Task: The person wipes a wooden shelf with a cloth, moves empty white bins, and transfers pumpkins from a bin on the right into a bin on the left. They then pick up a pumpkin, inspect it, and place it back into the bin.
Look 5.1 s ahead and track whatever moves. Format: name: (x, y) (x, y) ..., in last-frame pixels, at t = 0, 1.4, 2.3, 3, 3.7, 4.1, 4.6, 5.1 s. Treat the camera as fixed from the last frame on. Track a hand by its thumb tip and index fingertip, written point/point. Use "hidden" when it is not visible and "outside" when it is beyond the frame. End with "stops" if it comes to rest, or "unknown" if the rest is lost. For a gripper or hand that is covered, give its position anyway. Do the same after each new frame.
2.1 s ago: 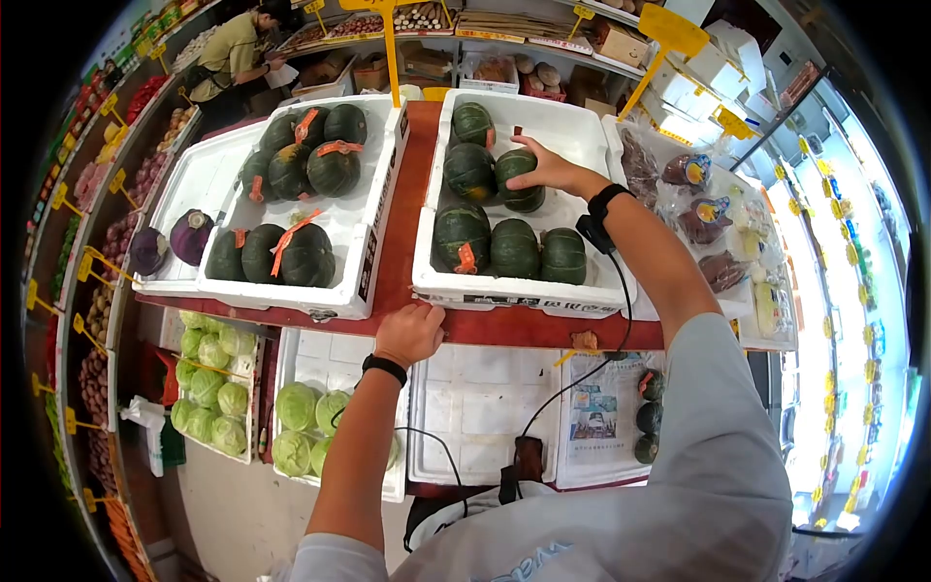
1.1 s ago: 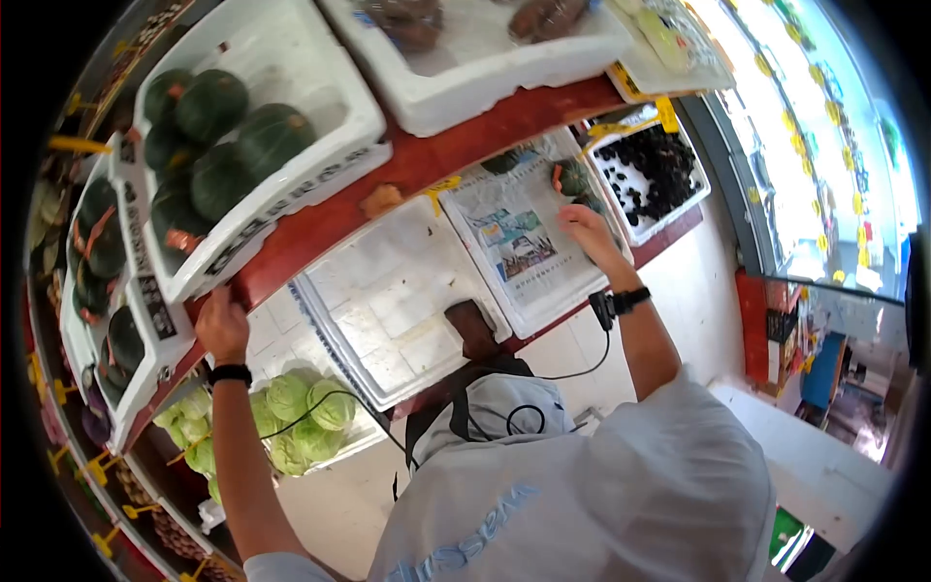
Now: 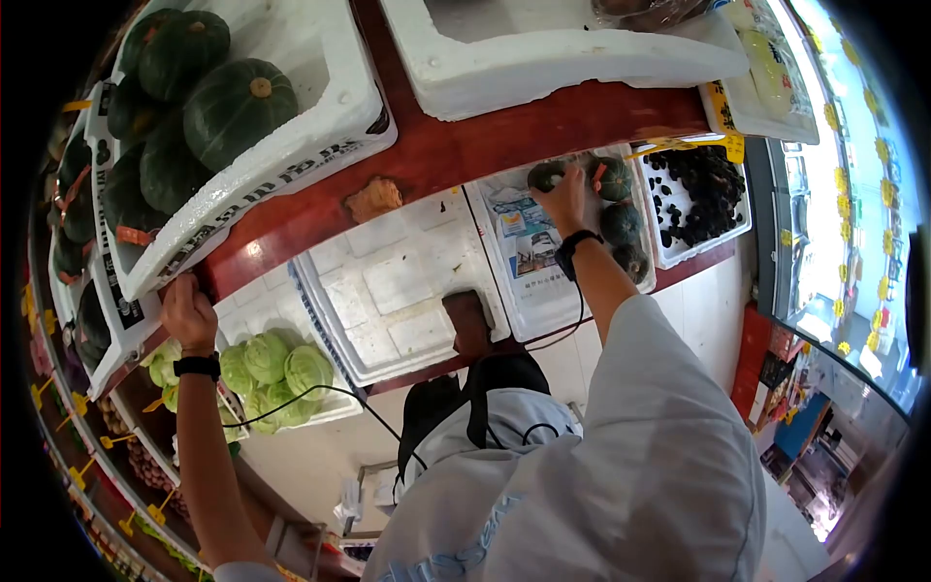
dark green striped pumpkin: (547, 178) hidden (228, 15) (240, 14) stops
dark green pumpkin with orange label: (621, 223) (621, 223) (621, 223) (621, 223) (621, 223) (616, 215) (583, 263) (571, 267)

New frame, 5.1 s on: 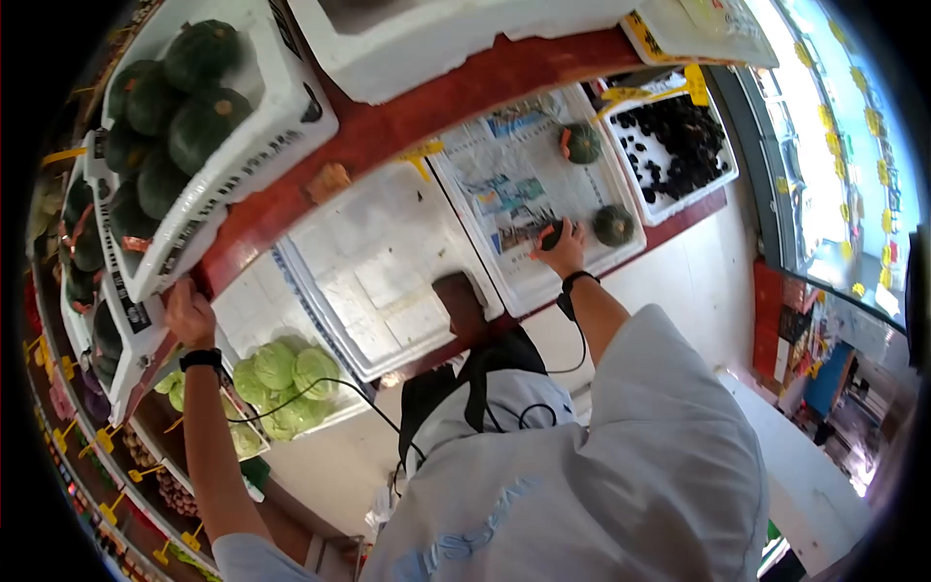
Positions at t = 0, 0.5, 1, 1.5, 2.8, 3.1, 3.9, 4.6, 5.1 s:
dark green pumpkin with orange label: (554, 236) (556, 234) (574, 241) (575, 246) (169, 161) hidden (152, 49) (161, 48) (161, 48)
right hand: (537, 245)/(564, 213) (536, 236)/(570, 214) (563, 225)/(566, 216) (559, 247)/(579, 223) (115, 240)/(118, 75) unknown

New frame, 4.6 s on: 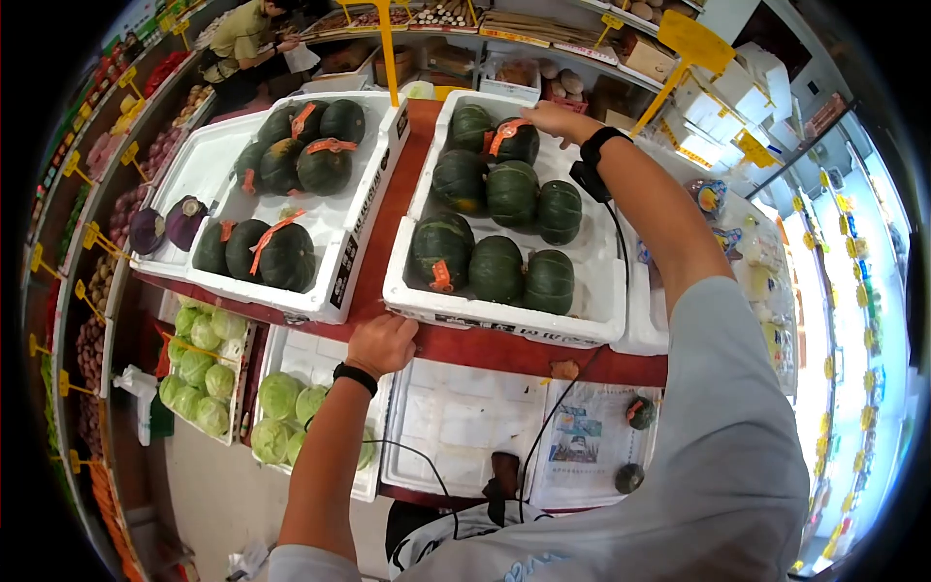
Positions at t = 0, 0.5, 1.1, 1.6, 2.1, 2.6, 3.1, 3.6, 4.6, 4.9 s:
olive green striped pumpkin: (628, 479) (628, 479) (628, 479) (628, 474) (621, 479) (624, 380) (567, 132) (554, 141) stops
left hand: (407, 334)/(406, 329) (407, 332)/(406, 327) (390, 316)/(398, 304) (386, 316)/(393, 306) (382, 318)/(388, 305) (404, 330)/(408, 323) (408, 333)/(405, 328) (408, 334)/(407, 328) (399, 326)/(408, 316) (391, 323)/(396, 317)
right hand: (516, 104)/(532, 106) (541, 116)/(538, 113) (609, 490)/(616, 490) (625, 468)/(651, 467) (655, 475)/(630, 458) (657, 416)/(650, 328) (558, 100)/(556, 115) (553, 112)/(553, 124) (645, 436)/(653, 430) (630, 431)/(661, 416)

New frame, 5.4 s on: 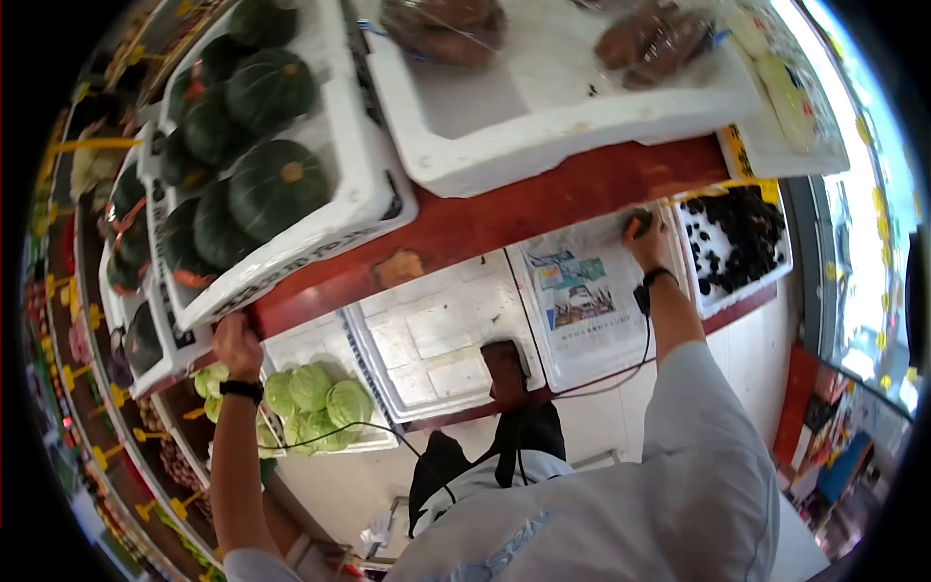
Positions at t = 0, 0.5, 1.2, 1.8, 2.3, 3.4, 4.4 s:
dark green striped pumpkin: (271, 90) (271, 90) (271, 90) (271, 90) (271, 90) (260, 83) (238, 73)
striped green pumpkin with orange label: (639, 224) (541, 364) (542, 395) (557, 397) (244, 142) (261, 118) (284, 101)
dark green striped pumpkin: (278, 188) (278, 188) (273, 192) (282, 167) (268, 188) (255, 198) (255, 198)
left hand: (241, 325)/(242, 317) (244, 326)/(240, 322) (288, 217)/(280, 155) (300, 179)/(285, 139) (295, 213)/(265, 141) (238, 127)/(241, 71) (206, 129)/(195, 74)
right hand: (626, 235)/(654, 207) (544, 371)/(550, 334) (541, 424)/(561, 363) (555, 451)/(582, 350) (260, 238)/(218, 46) (280, 156)/(218, 84) (256, 137)/(260, 74)

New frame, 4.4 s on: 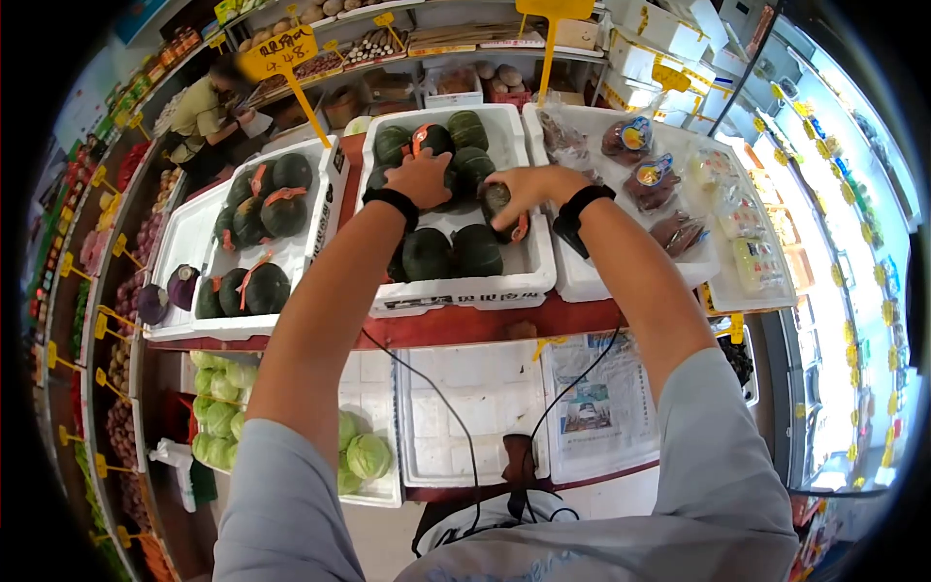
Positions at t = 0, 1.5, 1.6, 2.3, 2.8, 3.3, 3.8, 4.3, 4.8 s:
brown cloth: (518, 457) (518, 457) (518, 457) (522, 458) (516, 458) (517, 475) (417, 533) (475, 525) (527, 504)
left hand: (446, 189)/(450, 149) (344, 219)/(346, 197) (297, 302)/(305, 283) (378, 555)/(379, 552) (349, 574)/(350, 569) (320, 527)/(325, 522) (402, 526)/(412, 500) (470, 525)/(478, 512) (381, 524)/(384, 517)
right hand: (500, 220)/(490, 182) (605, 303)/(593, 304) (629, 368)/(619, 372) (522, 460)/(532, 453) (511, 463)/(524, 456) (534, 471)/(534, 469) (442, 535)/(437, 507) (478, 538)/(482, 502) (521, 504)/(524, 493)

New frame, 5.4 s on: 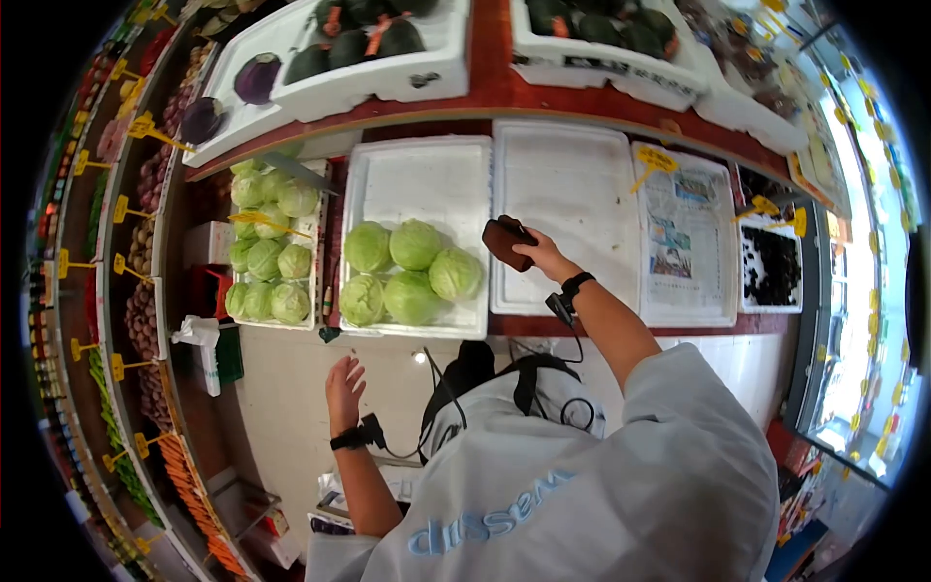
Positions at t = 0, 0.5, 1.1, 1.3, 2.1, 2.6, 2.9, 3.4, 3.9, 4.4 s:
brown cloth: (509, 242) (489, 230) stops
dark pumpkin with long orange label: (397, 39) (397, 39) (397, 39) (397, 39) (404, 32) (399, 124) (482, 205) (664, 289) (709, 304) (726, 300)
left hand: (342, 361)/(348, 355) (280, 342)/(289, 340) (292, 135)/(294, 127) (286, 112)/(275, 101) (331, 291)/(337, 284) (327, 230)/(333, 188) (445, 196)/(477, 172) (658, 275)/(651, 252) (724, 291)/(708, 271) (734, 269)/(731, 281)
right hand: (515, 244)/(518, 229) (509, 237)/(522, 216) (492, 88)/(498, 86) (459, 81)/(465, 71) (383, 43)/(394, 10) (394, 159)/(412, 64) (485, 269)/(505, 137) (709, 264)/(672, 240) (741, 265)/(711, 257) (755, 267)/(735, 252)

